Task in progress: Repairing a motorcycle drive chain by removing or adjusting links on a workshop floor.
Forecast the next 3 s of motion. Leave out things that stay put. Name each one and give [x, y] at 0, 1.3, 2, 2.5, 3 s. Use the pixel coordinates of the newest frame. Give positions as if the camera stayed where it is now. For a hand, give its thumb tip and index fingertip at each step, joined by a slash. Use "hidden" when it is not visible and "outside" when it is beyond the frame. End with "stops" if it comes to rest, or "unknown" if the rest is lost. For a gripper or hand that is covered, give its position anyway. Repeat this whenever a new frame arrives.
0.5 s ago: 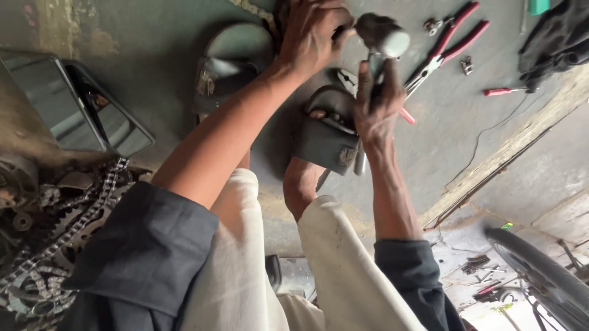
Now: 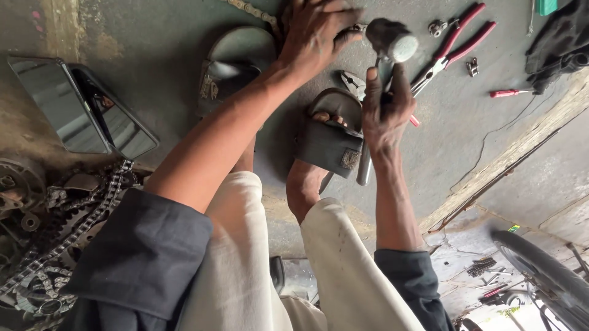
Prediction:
metal-handled hammer: [383, 90] [400, 89] [397, 99] stops
rusty motorcycle drive chain: [273, 22] [273, 23] [286, 42] [279, 31] [277, 28]
left hand: [363, 37]/[358, 20] [364, 32]/[358, 20] [383, 24]/[378, 21] [360, 38]/[355, 11] [354, 35]/[352, 28]
right hand: [373, 74]/[387, 57] [392, 66]/[418, 49] [380, 23]/[391, 1] [387, 29]/[380, 23] [378, 29]/[376, 28]

